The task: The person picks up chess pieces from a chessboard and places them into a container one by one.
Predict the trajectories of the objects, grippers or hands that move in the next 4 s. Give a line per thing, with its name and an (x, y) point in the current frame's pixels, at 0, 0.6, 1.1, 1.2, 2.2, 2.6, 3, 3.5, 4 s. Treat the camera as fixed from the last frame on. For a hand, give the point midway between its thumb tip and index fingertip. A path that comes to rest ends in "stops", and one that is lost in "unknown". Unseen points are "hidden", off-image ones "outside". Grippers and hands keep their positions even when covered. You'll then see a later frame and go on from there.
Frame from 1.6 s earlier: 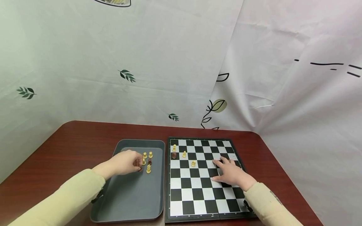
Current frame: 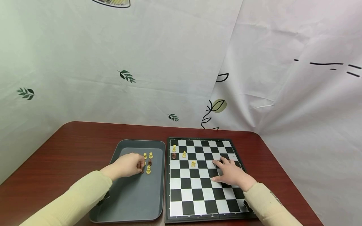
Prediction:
left hand: (137, 172) (137, 171) (142, 160) (145, 159) (182, 156) (192, 158) (195, 161) (192, 164) (192, 165)

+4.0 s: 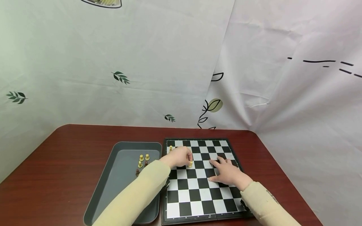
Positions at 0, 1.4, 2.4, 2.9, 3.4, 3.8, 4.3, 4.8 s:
cream chess knight: (191, 164) (191, 163) (193, 162) (191, 162) (182, 161) (171, 160) (154, 161) (140, 158)
left hand: (189, 166) (189, 165) (191, 164) (188, 165) (179, 163) (168, 163) (150, 164) (135, 160)

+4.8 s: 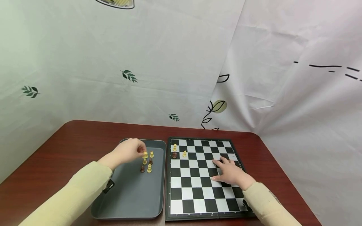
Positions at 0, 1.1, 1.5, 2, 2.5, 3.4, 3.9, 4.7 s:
left hand: (141, 156) (138, 155) (138, 156) (136, 156) (135, 156) (136, 154) (141, 152) (153, 152)

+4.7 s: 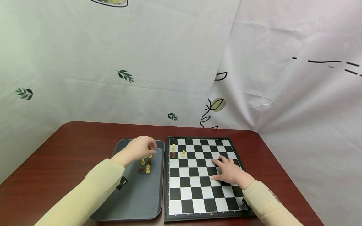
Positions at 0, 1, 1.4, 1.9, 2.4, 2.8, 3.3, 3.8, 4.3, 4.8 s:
left hand: (151, 152) (170, 155) (169, 156) (169, 156) (169, 156) (169, 156) (169, 156) (170, 155) (169, 157) (166, 159)

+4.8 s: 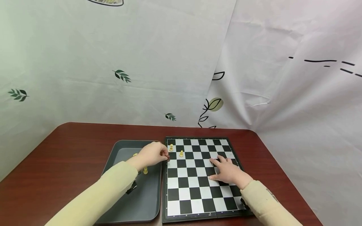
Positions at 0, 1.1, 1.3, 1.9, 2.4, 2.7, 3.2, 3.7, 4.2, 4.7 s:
stout dark brown chess piece: (168, 158) (153, 159) (148, 158) (136, 158) (134, 160) (136, 161) stops
left hand: (164, 159) (149, 160) (144, 159) (132, 160) (129, 163) stops

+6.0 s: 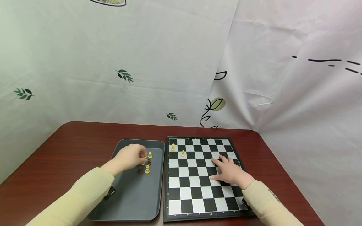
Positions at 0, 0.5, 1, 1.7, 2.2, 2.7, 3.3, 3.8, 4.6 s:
left hand: (142, 162) (152, 157) (168, 152) (183, 150) (181, 152) stops

